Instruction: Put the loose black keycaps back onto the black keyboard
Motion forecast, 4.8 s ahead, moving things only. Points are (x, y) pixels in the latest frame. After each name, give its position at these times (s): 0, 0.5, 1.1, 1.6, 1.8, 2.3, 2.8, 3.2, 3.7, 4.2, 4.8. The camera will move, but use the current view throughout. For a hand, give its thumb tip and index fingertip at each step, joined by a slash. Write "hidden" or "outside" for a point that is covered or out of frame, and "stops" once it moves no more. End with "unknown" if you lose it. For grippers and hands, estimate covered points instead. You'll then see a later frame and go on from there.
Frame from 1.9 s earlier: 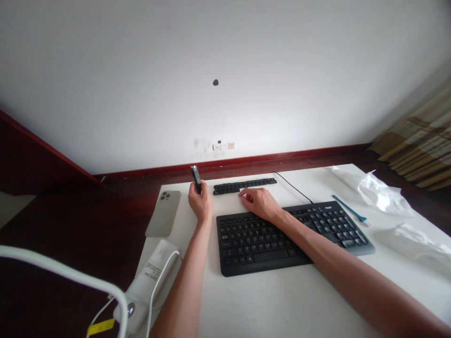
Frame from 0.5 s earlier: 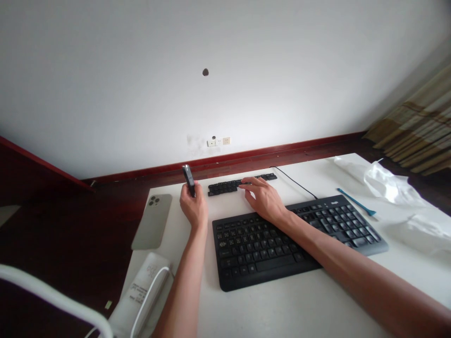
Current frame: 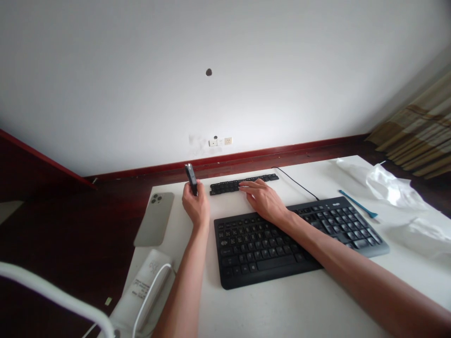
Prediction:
black keycap puller tool: (192, 179) (192, 179) (192, 179) (191, 179) (192, 179) (191, 179) (248, 189) (292, 195) (291, 196) (298, 203) (291, 204)
left hand: (199, 181)/(201, 186) (199, 181)/(202, 187) (199, 181)/(201, 188) (199, 181)/(201, 188) (199, 181)/(201, 188) (198, 181)/(201, 185) (241, 194)/(245, 186) (263, 208)/(261, 207) (251, 214)/(257, 212) (260, 232)/(268, 233) (263, 236)/(271, 237)
right hand: (249, 193)/(238, 190) (249, 193)/(238, 189) (255, 184)/(245, 167) (252, 191)/(244, 190) (251, 191)/(242, 189) (251, 192)/(244, 191) (252, 198)/(241, 185) (301, 193)/(286, 190) (297, 197)/(287, 192) (297, 202)/(291, 201) (293, 203)/(285, 203)

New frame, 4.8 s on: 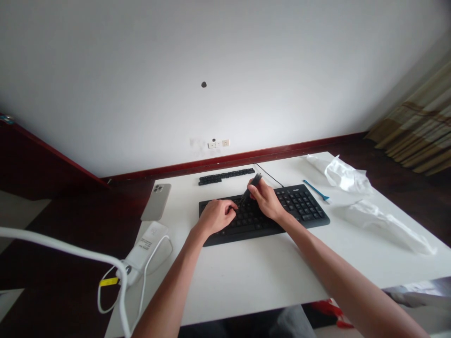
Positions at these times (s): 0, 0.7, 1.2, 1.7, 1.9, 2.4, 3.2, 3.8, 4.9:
black keycap puller tool: (252, 187) (249, 188) (247, 188) (244, 191) (248, 190) (243, 191) (243, 191) (249, 192) (259, 189)
right hand: (251, 185)/(250, 187) (248, 188)/(248, 191) (244, 193)/(242, 194) (242, 200)/(238, 199) (247, 195)/(241, 196) (240, 200)/(240, 200) (240, 198)/(243, 202) (247, 197)/(245, 197) (259, 186)/(254, 189)

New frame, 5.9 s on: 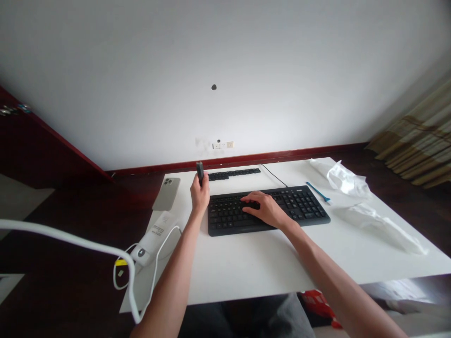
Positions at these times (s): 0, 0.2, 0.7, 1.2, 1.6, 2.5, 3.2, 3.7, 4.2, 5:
black keycap puller tool: (207, 177) (197, 176) stops
black keycap: hidden (243, 205) (258, 189) (263, 183) (266, 182) (239, 182) (232, 183) stops
right hand: (245, 207)/(241, 202) (243, 206)/(241, 204) (262, 186)/(255, 185) (265, 182)/(264, 182) (266, 179)/(265, 181) (231, 182)/(229, 182) (239, 183)/(233, 181) (235, 184)/(231, 182) (233, 185)/(233, 188) (235, 183)/(232, 183)

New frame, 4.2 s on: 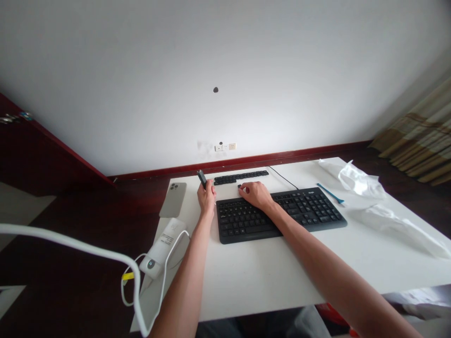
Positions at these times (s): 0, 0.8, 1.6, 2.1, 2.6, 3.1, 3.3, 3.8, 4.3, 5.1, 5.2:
black keycap puller tool: (202, 179) (203, 180) (203, 179) (203, 179) (203, 179) (212, 179) (226, 183) (272, 171) (280, 180) (278, 186) (277, 186)
left hand: (211, 179)/(213, 182) (211, 179)/(214, 182) (212, 179)/(214, 182) (212, 180)/(214, 182) (212, 180)/(214, 182) (219, 181)/(220, 181) (228, 187)/(226, 181) (243, 196)/(245, 193) (257, 210)/(263, 209) (261, 214)/(261, 208) (262, 214)/(261, 208)
right hand: (241, 189)/(241, 191) (243, 186)/(240, 186) (245, 185)/(242, 185) (244, 186)/(241, 184) (243, 185)/(241, 183) (238, 186)/(236, 183) (235, 187)/(233, 182) (276, 169)/(271, 166) (287, 177)/(279, 174) (282, 180)/(277, 182) (281, 181)/(277, 183)

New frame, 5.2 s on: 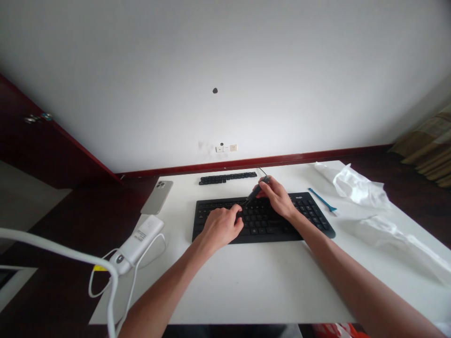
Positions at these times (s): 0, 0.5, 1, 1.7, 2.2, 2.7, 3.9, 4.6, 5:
black keycap puller tool: (257, 189) (255, 191) (256, 192) (256, 191) (254, 192) (253, 195) (240, 197) (245, 193) (247, 192)
left hand: (239, 217)/(241, 210) (243, 219)/(240, 211) (252, 226)/(240, 212) (253, 245)/(239, 212) (231, 203)/(231, 203) (238, 213)/(235, 214) (236, 212)/(237, 212) (242, 214)/(240, 212) (243, 213)/(240, 213)
right hand: (261, 182)/(259, 185) (260, 182)/(259, 186) (259, 182)/(259, 186) (258, 183)/(259, 186) (256, 189)/(254, 189) (258, 189)/(249, 194) (235, 207)/(239, 206) (239, 203)/(240, 205) (241, 202)/(241, 202)

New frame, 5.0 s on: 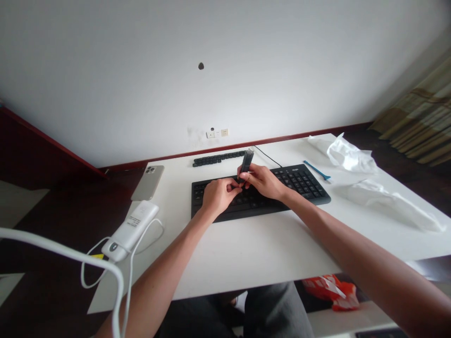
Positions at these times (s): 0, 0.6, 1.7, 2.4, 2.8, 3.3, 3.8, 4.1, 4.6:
black keycap puller tool: (246, 165) (249, 164) (248, 165) (246, 172) (251, 168) (210, 157) (181, 156) stops
black keycap: hidden hidden hidden hidden hidden (239, 185) (239, 182) (254, 165) (232, 166)
left hand: (241, 189)/(238, 190) (242, 189)/(238, 189) (242, 189)/(240, 189) (240, 188)/(239, 184) (241, 183)/(240, 166) (211, 164)/(209, 160) (186, 158)/(188, 162) stops
right hand: (241, 175)/(240, 177) (244, 171)/(242, 174) (244, 173)/(241, 176) (241, 182)/(237, 179) (242, 178)/(236, 171) (239, 189)/(236, 182) (239, 185)/(238, 181) (253, 166)/(252, 164) (233, 166)/(231, 168)

